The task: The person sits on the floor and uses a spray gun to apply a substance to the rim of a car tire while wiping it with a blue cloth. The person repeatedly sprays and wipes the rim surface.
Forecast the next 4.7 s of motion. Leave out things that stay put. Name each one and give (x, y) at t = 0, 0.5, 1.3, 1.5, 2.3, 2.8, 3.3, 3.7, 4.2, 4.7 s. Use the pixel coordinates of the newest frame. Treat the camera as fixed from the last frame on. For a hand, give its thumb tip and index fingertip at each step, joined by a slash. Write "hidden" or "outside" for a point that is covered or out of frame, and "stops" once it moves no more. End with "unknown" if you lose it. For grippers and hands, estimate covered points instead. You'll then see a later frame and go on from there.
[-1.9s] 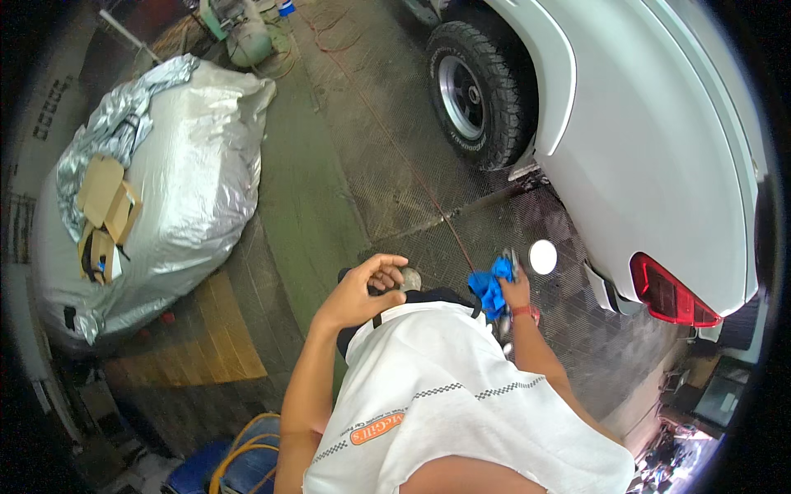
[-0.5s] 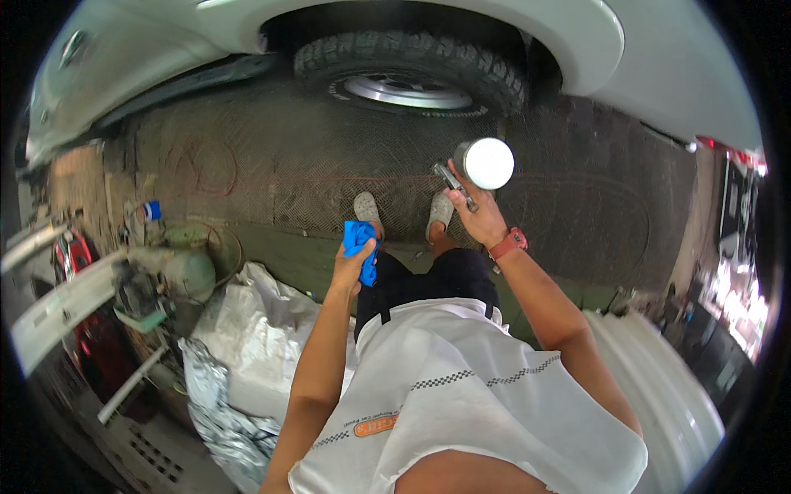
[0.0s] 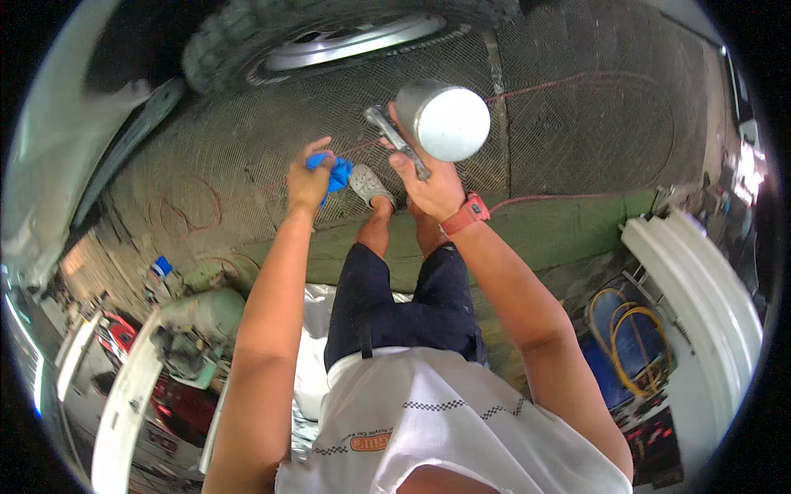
metal spray gun with white-lidded cup: (412, 130) (422, 74) (410, 57) (414, 56) (402, 37) (389, 37) (384, 44) (407, 51) (420, 53) (419, 53)
blue cloth: (332, 172) (359, 57) (361, 37) (373, 39) (370, 57) (354, 55) (329, 39) (329, 18) (339, 13) (323, 32)
left hand: (332, 157)/(326, 137) (367, 52)/(328, 29) (369, 33)/(340, 15) (381, 36)/(357, 12) (372, 51)/(355, 22) (360, 49)/(329, 30) (310, 29)/(316, 28) (344, 21)/(319, 10) (352, 18)/(349, 11) (307, 33)/(321, 21)
right hand: (390, 154)/(393, 115) (427, 96)/(412, 62) (416, 61)/(390, 53) (420, 58)/(396, 52) (397, 40)/(389, 36) (378, 41)/(382, 31) (385, 45)/(370, 46) (414, 55)/(392, 54) (431, 61)/(410, 44) (431, 62)/(411, 42)

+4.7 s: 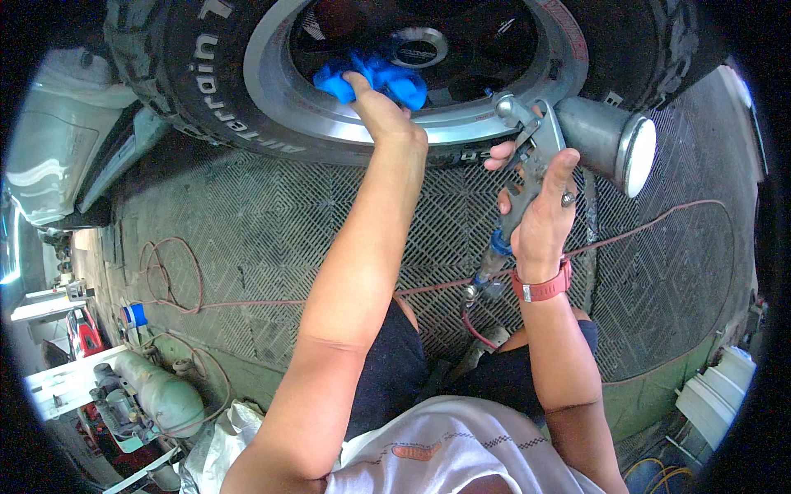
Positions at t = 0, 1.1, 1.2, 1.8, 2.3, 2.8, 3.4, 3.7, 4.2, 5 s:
metal spray gun with white-lidded cup: (546, 136) (549, 145) (550, 142) (549, 137) (518, 134) (527, 128) (493, 133) (495, 135) (504, 145) (517, 157)
blue cloth: (373, 80) (364, 75) (384, 76) (444, 101) (388, 96) (392, 101) (402, 133) (424, 144) (426, 152) (445, 155)
left hand: (346, 73)/(374, 63) (388, 104)/(392, 80) (409, 110)/(412, 86) (451, 113)/(446, 97) (400, 82)/(364, 72) (410, 93)/(359, 58) (413, 128)/(377, 85) (434, 142)/(409, 94) (436, 148)/(410, 106) (456, 148)/(413, 112)
right hand: (578, 151)/(526, 117) (580, 160)/(524, 129) (579, 157)/(516, 136) (571, 147)/(515, 137) (532, 141)/(480, 142) (545, 138)/(506, 112) (505, 128)/(462, 143) (500, 133)/(465, 146) (507, 137)/(479, 147) (529, 151)/(492, 158)

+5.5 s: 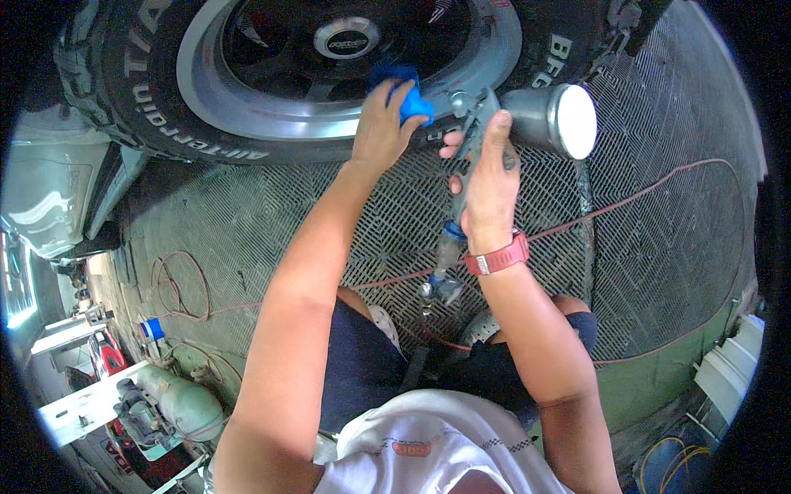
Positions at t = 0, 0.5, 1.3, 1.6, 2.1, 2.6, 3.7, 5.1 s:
metal spray gun with white-lidded cup: (492, 119) (479, 121) (497, 121) (514, 119) (476, 118) (518, 126) (517, 124) (499, 118)
blue cloth: (403, 95) (356, 123) (318, 133) (442, 110) (247, 125) (369, 126) (296, 139) (233, 122)
left hand: (424, 129)/(413, 91) (344, 134)/(355, 114) (370, 124)/(348, 105) (439, 125)/(429, 87) (266, 141)/(267, 118) (388, 133)/(367, 117) (301, 137)/(300, 123) (255, 125)/(235, 120)
right hand: (505, 113)/(460, 125) (493, 118)/(445, 141) (519, 118)/(466, 133) (529, 119)/(477, 126) (491, 116)/(445, 138) (541, 123)/(487, 129) (546, 129)/(482, 117) (527, 118)/(464, 131)

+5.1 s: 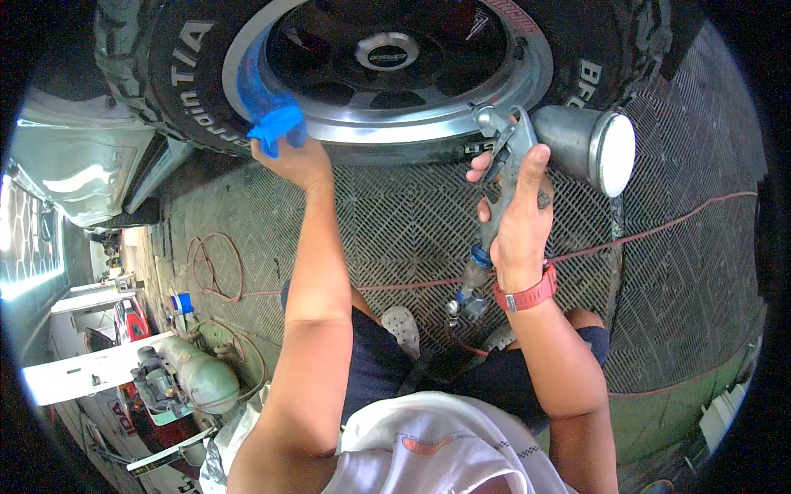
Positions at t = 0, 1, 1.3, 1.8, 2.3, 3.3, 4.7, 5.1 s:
metal spray gun with white-lidded cup: (522, 142) (528, 140) (560, 159) (592, 193) (587, 192) (607, 189) (614, 184) (534, 170)
blue cloth: (277, 123) (271, 94) (313, 40) (523, 62) (278, 69) (522, 109) (537, 106) (384, 140)
left hand: (298, 128)/(279, 122) (244, 101)/(253, 68) (337, 19)/(325, 9) (525, 80)/(522, 59) (238, 84)/(247, 47) (525, 149)/(523, 127) (535, 150)/(544, 110) (377, 167)/(384, 156)
right hand: (547, 144)/(489, 152) (553, 148)/(493, 154) (598, 179)/(539, 126) (653, 236)/(578, 131) (654, 240)/(570, 132) (652, 211)/(592, 145) (644, 199)/(596, 155) (562, 169)/(507, 159)

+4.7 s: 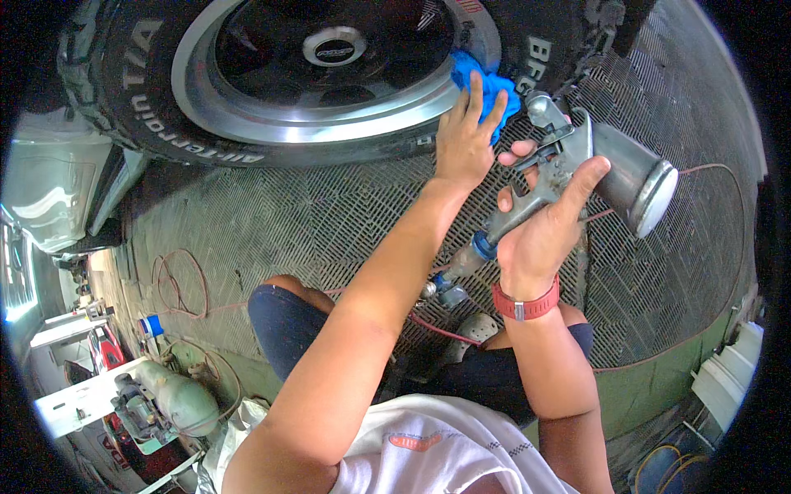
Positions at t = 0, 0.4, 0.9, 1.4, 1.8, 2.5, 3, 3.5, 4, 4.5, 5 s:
metal spray gun with white-lidded cup: (571, 154) (486, 148) (402, 145) (494, 122) (598, 165) (488, 120) (432, 132) (442, 127) (339, 143) (370, 145) (442, 132)
blue cloth: (486, 90) (333, 140) (211, 122) (218, 61) (474, 55) (280, 164) (253, 139) (391, 203) (304, 187) (328, 214) (339, 226)
left hand: (486, 134)/(493, 93) (327, 167)/(333, 156) (193, 167)/(198, 137) (257, 64)/(250, 46) (490, 107)/(485, 63) (288, 180)/(292, 161) (282, 154)/(270, 130) (388, 175)/(392, 158) (297, 169)/(288, 154) (330, 198)/(316, 149) (345, 210)/(344, 162)
right hand: (605, 165)/(550, 128) (515, 143)/(456, 140) (411, 137)/(373, 164) (516, 135)/(444, 128) (656, 228)/(582, 102) (514, 124)/(456, 107) (449, 131)/(401, 158) (464, 126)/(415, 146) (353, 134)/(329, 164) (376, 136)/(365, 157) (443, 122)/(427, 134)

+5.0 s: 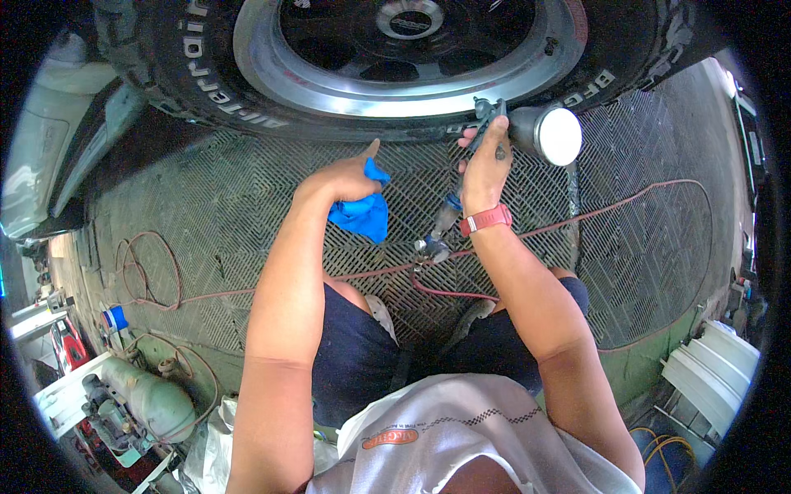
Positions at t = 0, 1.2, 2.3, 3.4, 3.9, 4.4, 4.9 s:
metal spray gun with white-lidded cup: (497, 126) (427, 110) (413, 133) (434, 221) (443, 198) stops
blue cloth: (363, 207) (352, 212) (340, 211) (331, 198) (364, 234) (357, 241) (403, 254)
left hand: (375, 191)/(371, 141) (367, 192)/(356, 143) (363, 168)/(344, 180) (348, 163)/(330, 169) (347, 202)/(367, 209) (345, 281)/(316, 231) (433, 290)/(397, 233)
right hand: (500, 117)/(472, 124) (432, 96)/(406, 114) (408, 121)/(391, 147) (440, 235)/(435, 222) (394, 249)/(400, 201) (316, 307)/(287, 275) (449, 219)/(391, 227)

